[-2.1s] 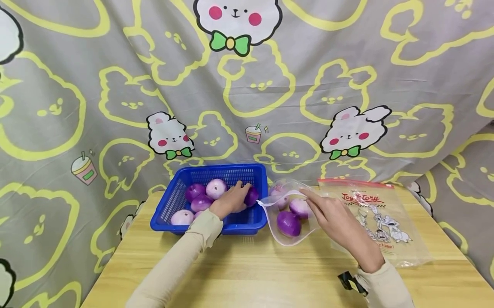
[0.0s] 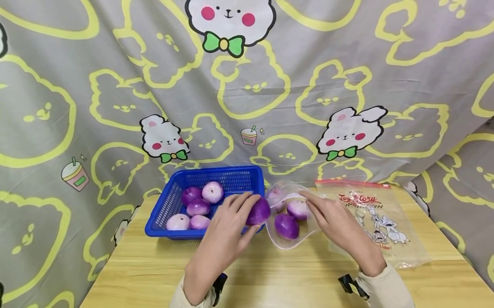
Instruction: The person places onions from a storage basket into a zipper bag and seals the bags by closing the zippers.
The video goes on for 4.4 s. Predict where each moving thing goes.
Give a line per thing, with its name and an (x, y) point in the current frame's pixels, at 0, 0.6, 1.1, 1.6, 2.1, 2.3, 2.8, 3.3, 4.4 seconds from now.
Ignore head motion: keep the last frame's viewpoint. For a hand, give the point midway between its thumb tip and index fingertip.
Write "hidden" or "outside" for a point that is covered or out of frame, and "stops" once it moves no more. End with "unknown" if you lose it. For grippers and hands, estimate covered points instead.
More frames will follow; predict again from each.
dark purple onion: (258, 211) (293, 222) (297, 221) (288, 203) (288, 199) (288, 197) hidden hidden hidden
left hand: (261, 213) (294, 230) (298, 231) (293, 234) (297, 218) (298, 216) (301, 211) (303, 225) (295, 236)

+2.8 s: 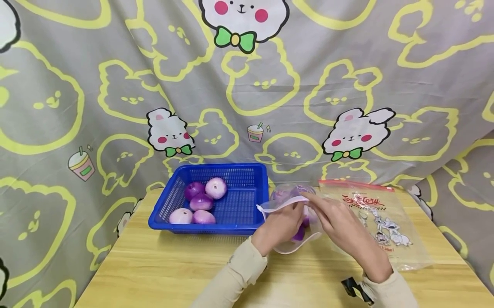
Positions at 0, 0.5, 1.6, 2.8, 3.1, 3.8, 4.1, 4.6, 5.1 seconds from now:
left hand: (306, 209) (308, 224) (300, 234) (248, 209) (235, 206) (211, 210) (211, 213) stops

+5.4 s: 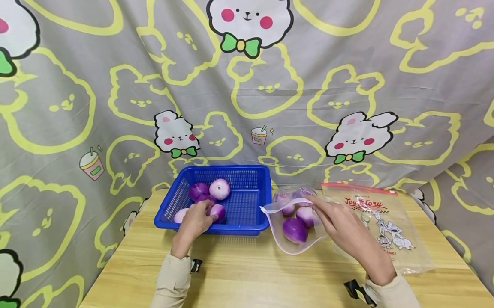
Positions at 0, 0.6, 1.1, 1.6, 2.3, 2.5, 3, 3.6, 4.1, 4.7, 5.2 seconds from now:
pink and purple onion: (216, 213) (218, 205) (226, 198) (240, 198) (274, 221) (283, 226) (294, 227) (297, 216) (296, 208) stops
left hand: (215, 212) (217, 206) (224, 200) (238, 203) (273, 228) (282, 233) (294, 235) (300, 229) (303, 220) (303, 233) (296, 232)

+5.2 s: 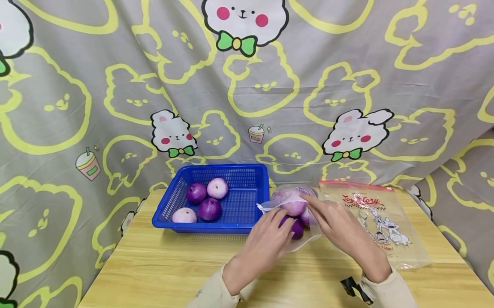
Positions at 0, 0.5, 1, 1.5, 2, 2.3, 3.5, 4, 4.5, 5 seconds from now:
pale pink onion: (184, 216) (184, 216) (184, 216) (184, 216) (184, 216) (186, 216) (190, 215) (188, 212) (194, 194) (228, 191)
left hand: (293, 229) (278, 222) (260, 209) (240, 200) (214, 196) (201, 198) (186, 212) (186, 208) (195, 194) (229, 197)

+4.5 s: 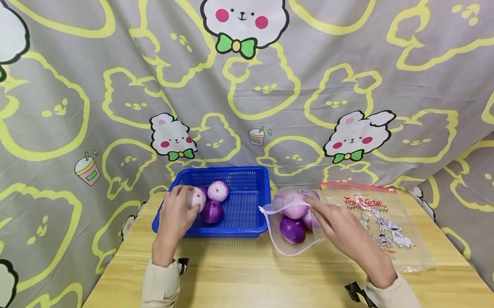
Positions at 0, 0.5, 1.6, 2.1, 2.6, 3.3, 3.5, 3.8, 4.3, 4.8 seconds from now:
pale pink onion: (194, 199) (229, 198) (290, 237) (291, 239) (303, 237) (303, 237) (303, 237) (303, 237) (307, 234) (306, 232)
clear zipper bag with white zip: (296, 218) (295, 218) (297, 219) (298, 220) (297, 222) (303, 219) (301, 217) (301, 215) (313, 210) (310, 214)
left hand: (195, 198) (230, 202) (294, 245) (281, 235) (262, 214) (271, 214) (269, 210) (270, 209) (265, 195) (254, 183)
right hand: (309, 206) (309, 206) (310, 206) (312, 206) (312, 205) (324, 209) (328, 222) (337, 223) (369, 196) (380, 180)

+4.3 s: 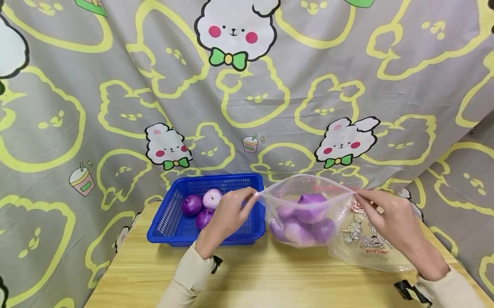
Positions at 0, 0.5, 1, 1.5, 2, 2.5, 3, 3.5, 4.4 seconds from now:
pale pink onion: (298, 232) (297, 231) (300, 242) stops
clear zipper bag with white zip: (305, 212) (302, 216) (301, 219) (303, 220) (302, 220) (304, 221) (306, 222) (305, 222) (300, 223)
left hand: (259, 199) (248, 187) (258, 207) (261, 210) (262, 209) (264, 212) (262, 214) stops
right hand: (357, 196) (367, 181) (349, 185) (266, 203) (265, 206) (269, 207) (266, 208) (271, 210) (275, 204)

